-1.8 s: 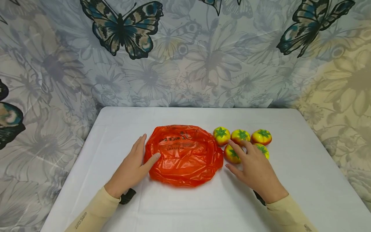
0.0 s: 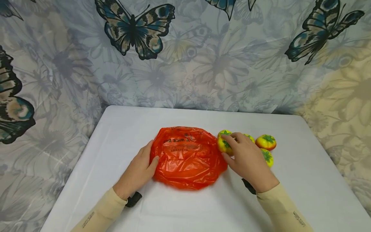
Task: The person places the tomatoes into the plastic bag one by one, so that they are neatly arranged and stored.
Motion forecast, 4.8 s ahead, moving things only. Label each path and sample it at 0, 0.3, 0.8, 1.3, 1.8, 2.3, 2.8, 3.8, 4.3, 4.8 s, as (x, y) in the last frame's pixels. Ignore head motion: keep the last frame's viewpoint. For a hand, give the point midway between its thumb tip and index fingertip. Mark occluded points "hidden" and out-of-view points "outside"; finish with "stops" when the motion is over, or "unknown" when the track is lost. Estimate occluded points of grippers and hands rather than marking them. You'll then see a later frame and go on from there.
yellow-red tomato: (227, 144) (206, 139) (179, 140) (171, 141) (171, 142) (173, 145) stops
yellow-red tomato: (264, 159) (264, 159) (264, 159) (264, 159) (264, 159) (264, 159) (264, 158) (264, 158) (265, 154) (242, 141)
right hand: (228, 146) (207, 141) (181, 141) (172, 142) (172, 143) (186, 140) (243, 147) (266, 157) (267, 153) (245, 142)

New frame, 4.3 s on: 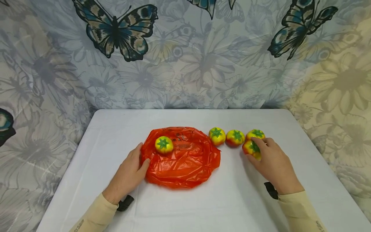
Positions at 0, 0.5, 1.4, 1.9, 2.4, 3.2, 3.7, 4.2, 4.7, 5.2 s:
yellow-red tomato: (253, 149) (230, 137) (184, 139) stops
right hand: (255, 148) (233, 138) (185, 140) (183, 140) (182, 139) (205, 131) (258, 131) (259, 134) stops

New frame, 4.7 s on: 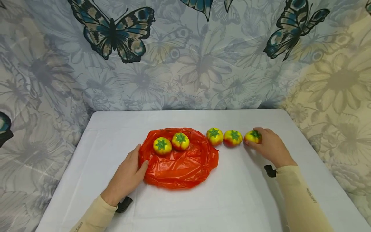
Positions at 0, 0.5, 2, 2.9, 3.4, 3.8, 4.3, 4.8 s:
yellow-red tomato: (253, 138) (253, 136) (166, 160) (161, 164) stops
right hand: (256, 136) (254, 135) (168, 161) (162, 164) (161, 165) (163, 165) (204, 143) (235, 136)

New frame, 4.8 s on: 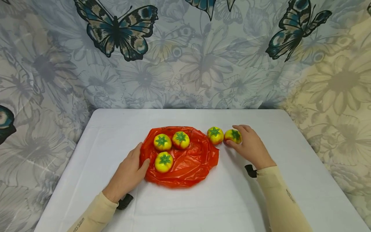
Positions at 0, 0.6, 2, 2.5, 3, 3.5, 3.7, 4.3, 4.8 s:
yellow-red tomato: (233, 137) (233, 137) (199, 145) (184, 155) (182, 161) (181, 163) (181, 164) (181, 166) (183, 163)
right hand: (235, 136) (234, 136) (199, 146) (185, 157) (182, 164) (181, 166) (181, 167) (181, 168) (185, 159)

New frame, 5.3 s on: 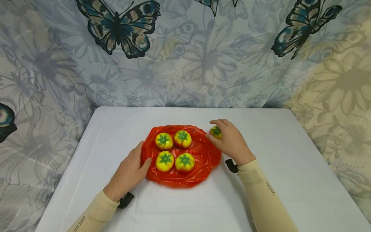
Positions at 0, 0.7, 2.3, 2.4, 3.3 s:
yellow-red tomato: (217, 134) (217, 133) (202, 140) (201, 142) hidden
right hand: (214, 130) (219, 131) (202, 139) (201, 141) unknown

